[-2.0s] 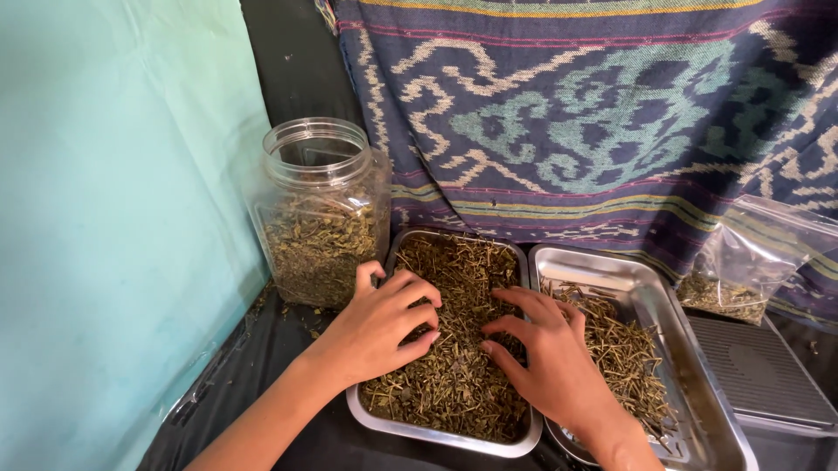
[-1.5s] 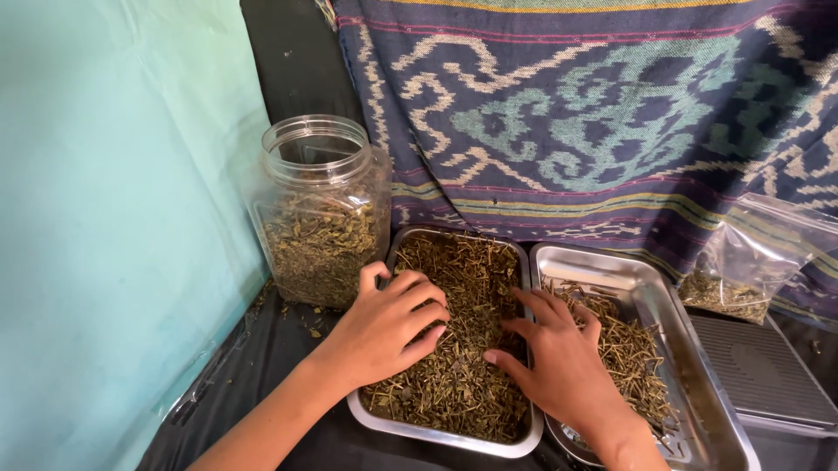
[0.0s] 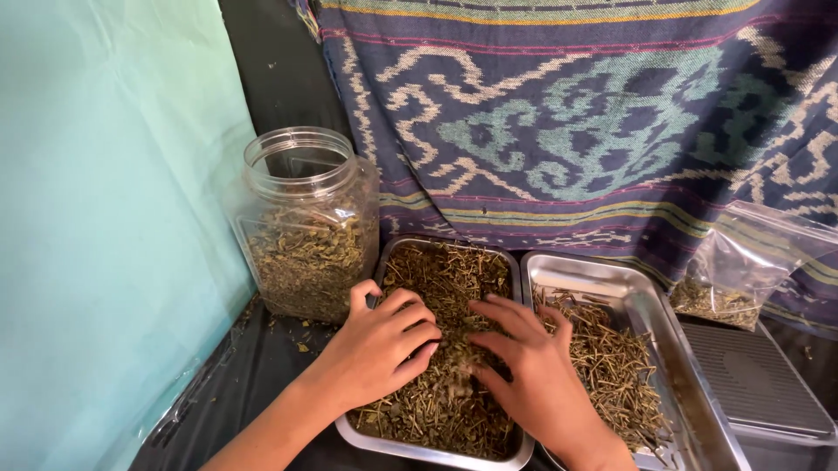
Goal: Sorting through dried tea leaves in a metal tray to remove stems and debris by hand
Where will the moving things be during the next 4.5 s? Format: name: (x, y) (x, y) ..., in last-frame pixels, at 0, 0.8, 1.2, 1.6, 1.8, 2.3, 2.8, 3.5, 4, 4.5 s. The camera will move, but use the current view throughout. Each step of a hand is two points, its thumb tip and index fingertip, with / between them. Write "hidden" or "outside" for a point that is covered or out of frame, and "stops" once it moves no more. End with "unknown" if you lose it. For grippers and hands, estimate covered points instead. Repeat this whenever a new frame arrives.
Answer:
thin dried tea stem: hidden (475, 383) (529, 326) (550, 331) hidden hidden hidden hidden hidden hidden
thin dried tea stem: hidden hidden hidden hidden hidden hidden (464, 361) (567, 310) hidden hidden
left hand: (435, 343)/(428, 344) (435, 340)/(437, 337) (430, 334)/(434, 331) (430, 330)/(432, 329) (429, 332)/(433, 329) (435, 338)/(439, 334) (455, 363)/(451, 357) (430, 319)/(430, 319) (434, 324)/(433, 324) (464, 372)/(462, 344)
right hand: (475, 374)/(468, 342) (479, 390)/(476, 394) (546, 335)/(539, 331) (558, 335)/(559, 326) (499, 363)/(495, 353) (479, 369)/(481, 367) (472, 368)/(477, 366) (577, 322)/(574, 313) (492, 379)/(496, 380) (489, 359)/(482, 360)

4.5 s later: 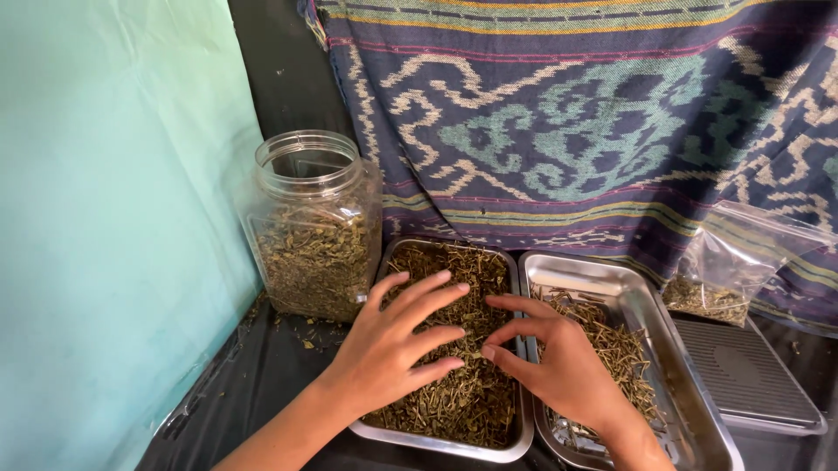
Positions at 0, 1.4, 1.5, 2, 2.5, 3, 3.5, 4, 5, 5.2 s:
dried tea leaf piece: hidden hidden hidden hidden hidden (467, 347) (463, 344) (316, 167) hidden hidden
left hand: (464, 363)/(462, 336) (467, 358)/(465, 346) (471, 360)/(468, 349) (451, 334)/(451, 332) (450, 337)/(450, 332) (461, 350)/(459, 344) (459, 344)/(453, 348) (315, 171)/(312, 172) (409, 250)/(407, 250) (434, 311)/(435, 308)
right hand: (488, 351)/(481, 352) (470, 349)/(470, 357) (468, 356)/(468, 363) (498, 352)/(488, 352) (494, 382)/(492, 387) (472, 348)/(470, 346) (472, 350)/(473, 342) (468, 357)/(468, 348) (467, 389)/(469, 381) (471, 382)/(471, 383)

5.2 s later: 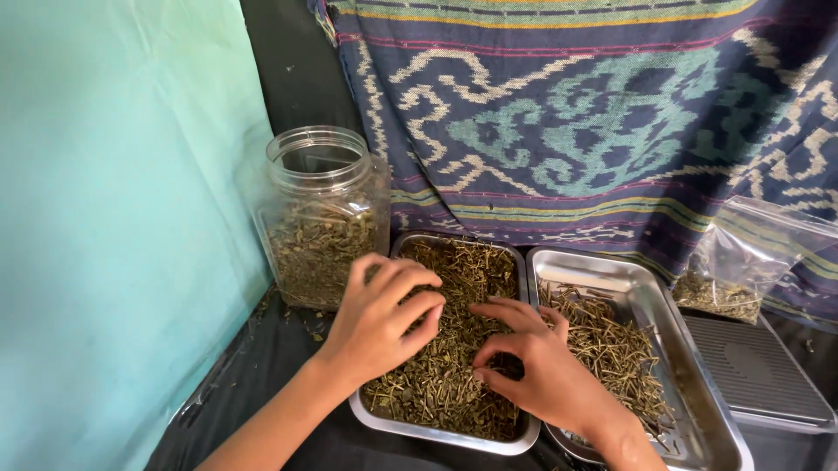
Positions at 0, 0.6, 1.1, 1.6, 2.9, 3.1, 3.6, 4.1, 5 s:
left hand: (440, 306)/(441, 303) (471, 346)/(465, 342) (467, 340)/(460, 336) (448, 320)/(444, 320) (449, 324)/(444, 327) (452, 326)/(449, 325) (467, 342)/(467, 336) (456, 324)/(454, 322) (464, 337)/(461, 331)
right hand: (477, 377)/(477, 378) (479, 356)/(478, 351) (488, 351)/(485, 347) (597, 286)/(602, 282) (471, 357)/(470, 356) (460, 369)/(466, 360) (476, 347)/(475, 338) (483, 402)/(491, 402) (474, 378)/(475, 376)

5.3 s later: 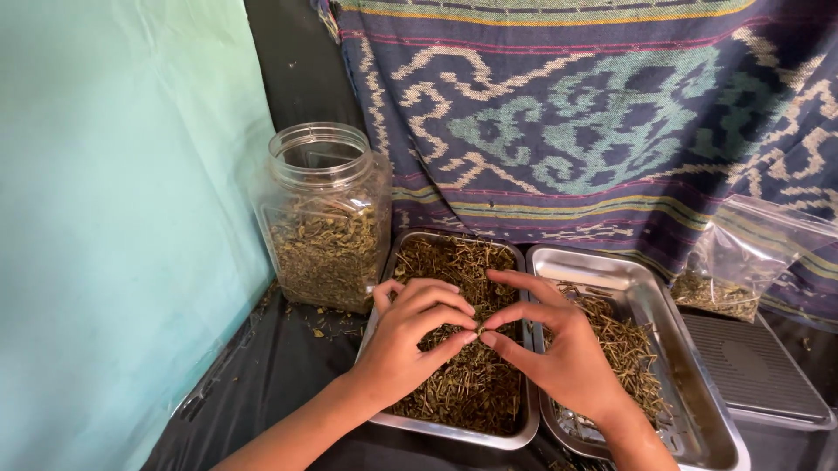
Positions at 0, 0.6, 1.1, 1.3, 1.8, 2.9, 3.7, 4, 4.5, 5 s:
dried tea leaf piece: (479, 331) (484, 351) (460, 327) (387, 238) hidden hidden hidden hidden hidden hidden
left hand: (475, 337)/(472, 330) (484, 354)/(486, 348) (464, 322)/(455, 318) (381, 221)/(376, 225) (300, 156)/(315, 161) (436, 324)/(444, 336) (432, 306)/(447, 282) (440, 313)/(451, 307) (431, 298)/(444, 294) (433, 300)/(442, 295)
right hand: (486, 338)/(481, 331) (480, 350)/(479, 348) (486, 330)/(484, 327) (482, 331)/(476, 329) (476, 336)/(471, 336) (483, 337)/(483, 320) (466, 346)/(470, 294) (491, 327)/(493, 293) (473, 354)/(473, 306) (473, 359)/(447, 331)

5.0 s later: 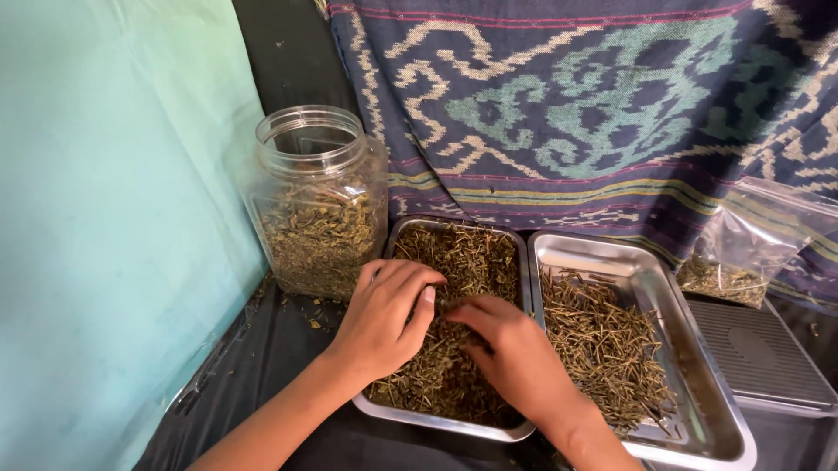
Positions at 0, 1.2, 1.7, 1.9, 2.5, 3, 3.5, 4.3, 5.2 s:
thin dried tea stem: hidden hidden hidden hidden (481, 340) (474, 322) (525, 293) hidden hidden
left hand: (432, 289)/(442, 284) (439, 309)/(429, 315) (443, 312)/(431, 319) (444, 312)/(430, 319) (478, 355)/(471, 331) (464, 327)/(459, 321) (459, 321)/(455, 309) (446, 303)/(448, 302) (444, 302)/(445, 302)
right hand: (474, 349)/(447, 321) (500, 350)/(494, 343) (489, 372)/(484, 367) (486, 395)/(485, 374) (494, 344)/(488, 337) (482, 342)/(478, 313) (541, 298)/(539, 291) (498, 357)/(485, 344) (603, 293)/(602, 284)

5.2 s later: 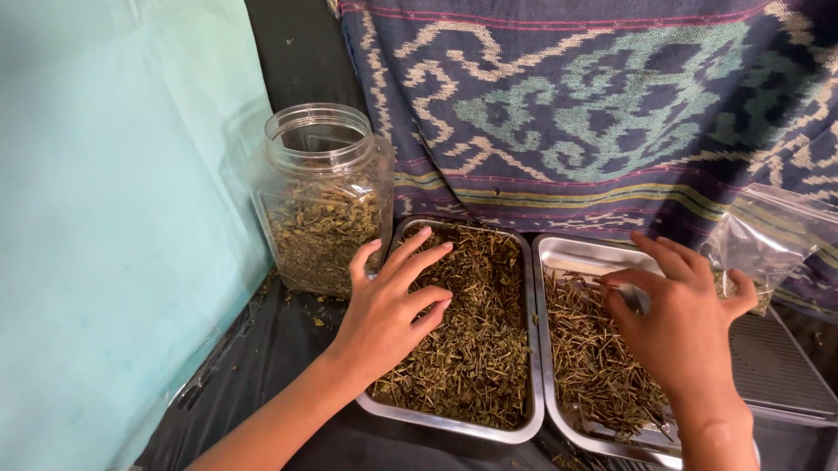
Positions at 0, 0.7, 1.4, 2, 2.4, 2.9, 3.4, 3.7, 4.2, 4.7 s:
left hand: (449, 303)/(449, 304) (449, 308)/(450, 309) (462, 327)/(458, 331) (443, 292)/(443, 296) (448, 299)/(447, 302) (460, 314)/(458, 309) (456, 307)/(453, 309) (456, 309)/(453, 311) (482, 346)/(477, 308) (473, 327)/(462, 324)
right hand: (608, 298)/(606, 290) (490, 344)/(485, 335) (505, 329)/(498, 321) (554, 304)/(553, 287) (500, 337)/(492, 336) (499, 327)/(498, 322) (507, 341)/(505, 330) (513, 331)/(506, 338) (497, 328)/(492, 328) (496, 323)/(490, 314)

